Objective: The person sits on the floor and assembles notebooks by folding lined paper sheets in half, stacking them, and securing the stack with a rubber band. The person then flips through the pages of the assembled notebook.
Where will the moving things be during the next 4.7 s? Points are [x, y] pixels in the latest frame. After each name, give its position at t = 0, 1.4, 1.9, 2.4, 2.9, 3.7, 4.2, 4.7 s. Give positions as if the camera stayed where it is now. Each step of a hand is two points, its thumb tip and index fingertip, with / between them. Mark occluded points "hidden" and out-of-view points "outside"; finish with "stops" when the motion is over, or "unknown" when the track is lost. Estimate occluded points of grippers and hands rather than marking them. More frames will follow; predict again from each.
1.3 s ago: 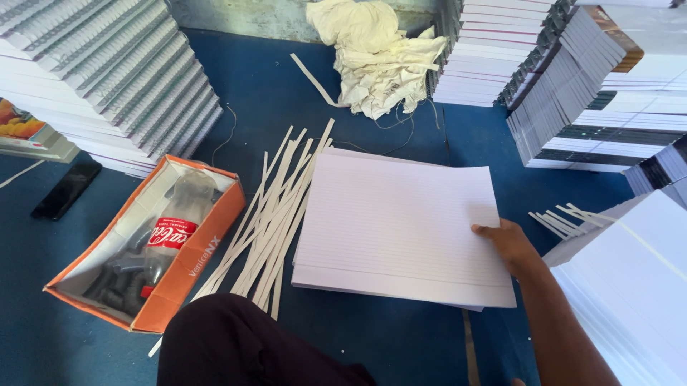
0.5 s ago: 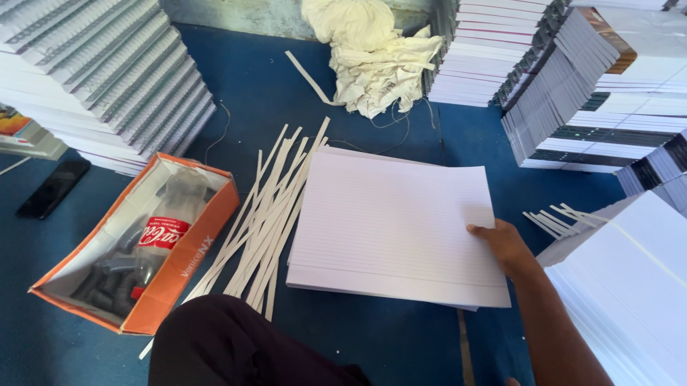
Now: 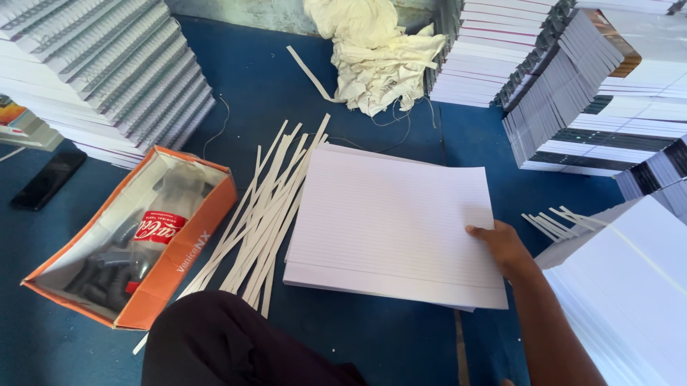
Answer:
left hand: [320, 316]/[326, 320] [302, 344]/[298, 385] [308, 278]/[312, 324] [385, 300]/[393, 317] [425, 294]/[443, 310] [306, 263]/[312, 263] [293, 221]/[295, 239] [315, 188]/[315, 201]
right hand: [468, 226]/[480, 229] [466, 225]/[483, 223] [466, 225]/[483, 225] [470, 227]/[482, 225] [474, 223]/[484, 222] [471, 226]/[481, 225] [471, 228]/[481, 226] [484, 214]/[488, 228]

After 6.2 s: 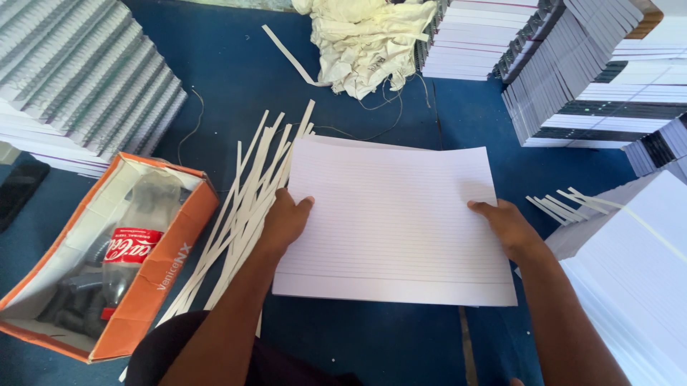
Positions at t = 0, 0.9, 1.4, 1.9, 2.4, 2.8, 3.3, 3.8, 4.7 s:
bundle of white lined paper sheets: [392, 221] [403, 209] [421, 136] [423, 150] [419, 153] [420, 154] [423, 146] [420, 157] [415, 155]
left hand: [310, 199]/[286, 196] [312, 181]/[308, 174] [306, 151]/[300, 130] [313, 164]/[306, 154] [306, 162]/[297, 149] [313, 165]/[297, 145] [309, 163]/[299, 150] [318, 170]/[297, 143] [314, 164]/[300, 154]
right hand: [472, 204]/[479, 213] [488, 191]/[496, 189] [536, 170]/[552, 146] [526, 182]/[544, 159] [535, 193]/[538, 174] [524, 189]/[535, 176] [532, 185]/[547, 170] [525, 191]/[535, 175] [516, 194]/[526, 180]

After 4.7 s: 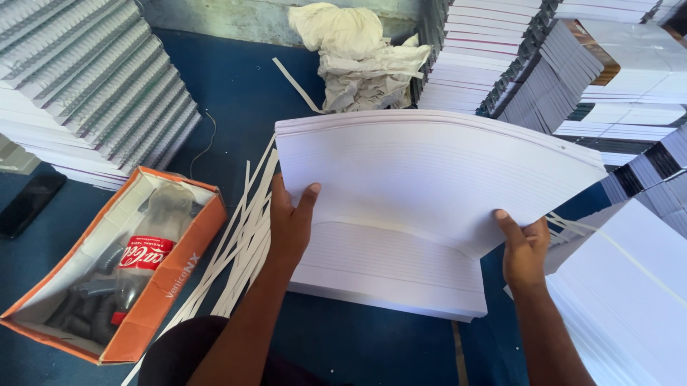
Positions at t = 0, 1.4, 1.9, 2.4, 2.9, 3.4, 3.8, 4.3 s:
bundle of white lined paper sheets: [408, 178] [394, 240] [393, 240] [392, 240] [394, 241] [395, 244] [424, 239] [634, 260]
left hand: [317, 184]/[304, 175] [318, 217]/[310, 216] [320, 203]/[306, 221] [319, 210]/[305, 224] [313, 222]/[306, 225] [310, 230]/[302, 225] [340, 206]/[333, 199] [528, 182]/[517, 173]
right hand: [500, 215]/[509, 203] [468, 236]/[477, 236] [472, 222]/[473, 241] [466, 226]/[472, 242] [482, 245]/[482, 253] [485, 245]/[484, 253] [530, 246]/[525, 251] outside

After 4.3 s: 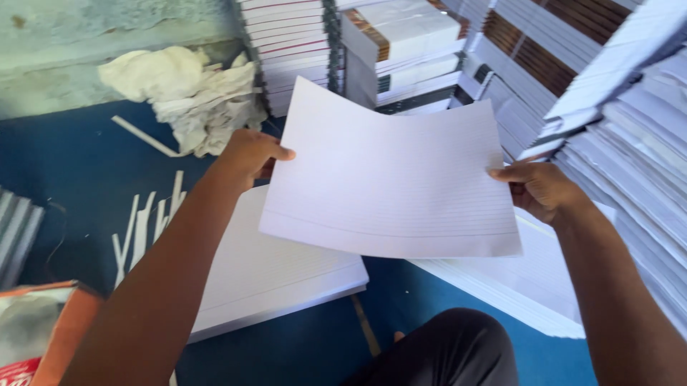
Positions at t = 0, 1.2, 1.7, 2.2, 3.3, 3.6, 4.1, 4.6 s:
bundle of white lined paper sheets: [391, 180] [489, 201] [486, 203] [478, 207] [474, 211] stops
left hand: [290, 154]/[285, 149] [399, 158]/[390, 151] [397, 163]/[387, 155] [392, 168]/[387, 164] [391, 170]/[381, 164] stops
right hand: [494, 170]/[492, 174] [586, 215]/[583, 224] [583, 219]/[579, 230] [571, 234]/[568, 242] [573, 237]/[566, 247] stops

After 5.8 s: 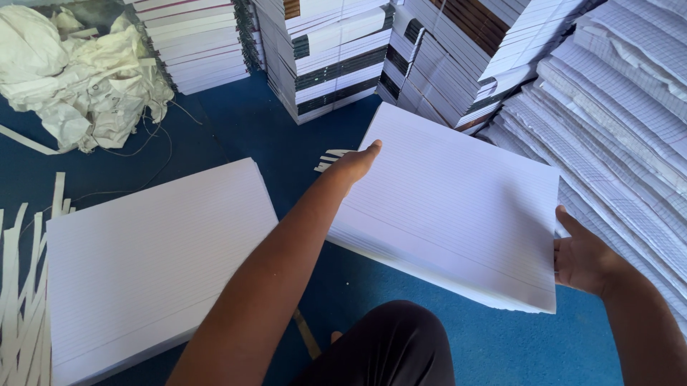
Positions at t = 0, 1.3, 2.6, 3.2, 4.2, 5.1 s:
bundle of white lined paper sheets: [453, 205] [411, 208] stops
long narrow white paper strip: hidden hidden hidden [14, 309] [14, 309] [23, 294]
left hand: [380, 144]/[364, 161] [270, 170]/[276, 191] [176, 335]/[167, 310] [161, 327]/[169, 314] [94, 304]/[98, 300] [41, 346]/[29, 340]
right hand: [564, 211]/[547, 231] [474, 310]/[481, 301] [265, 291]/[267, 270] [265, 301]/[254, 273] [254, 307]/[253, 273] [234, 302]/[253, 274]

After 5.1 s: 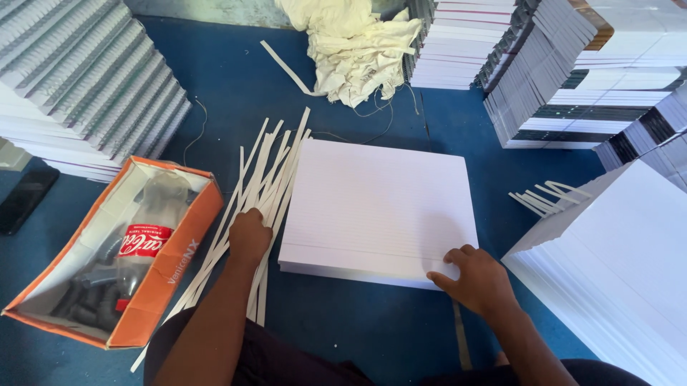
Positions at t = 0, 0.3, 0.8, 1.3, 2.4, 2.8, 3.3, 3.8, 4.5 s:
long narrow white paper strip: [275, 188] [275, 186] [259, 174] [325, 171] [679, 266] outside outside outside outside
left hand: [266, 230]/[260, 221] [267, 229]/[262, 218] [255, 197]/[255, 185] [307, 189]/[314, 175] [502, 246]/[516, 237] [537, 224]/[546, 213] [567, 189]/[572, 177] [605, 172]/[583, 155] [582, 172]/[558, 152]
right hand: [430, 276]/[448, 261] [432, 277]/[449, 261] [434, 276]/[450, 262] [439, 261]/[447, 256] outside outside outside outside outside

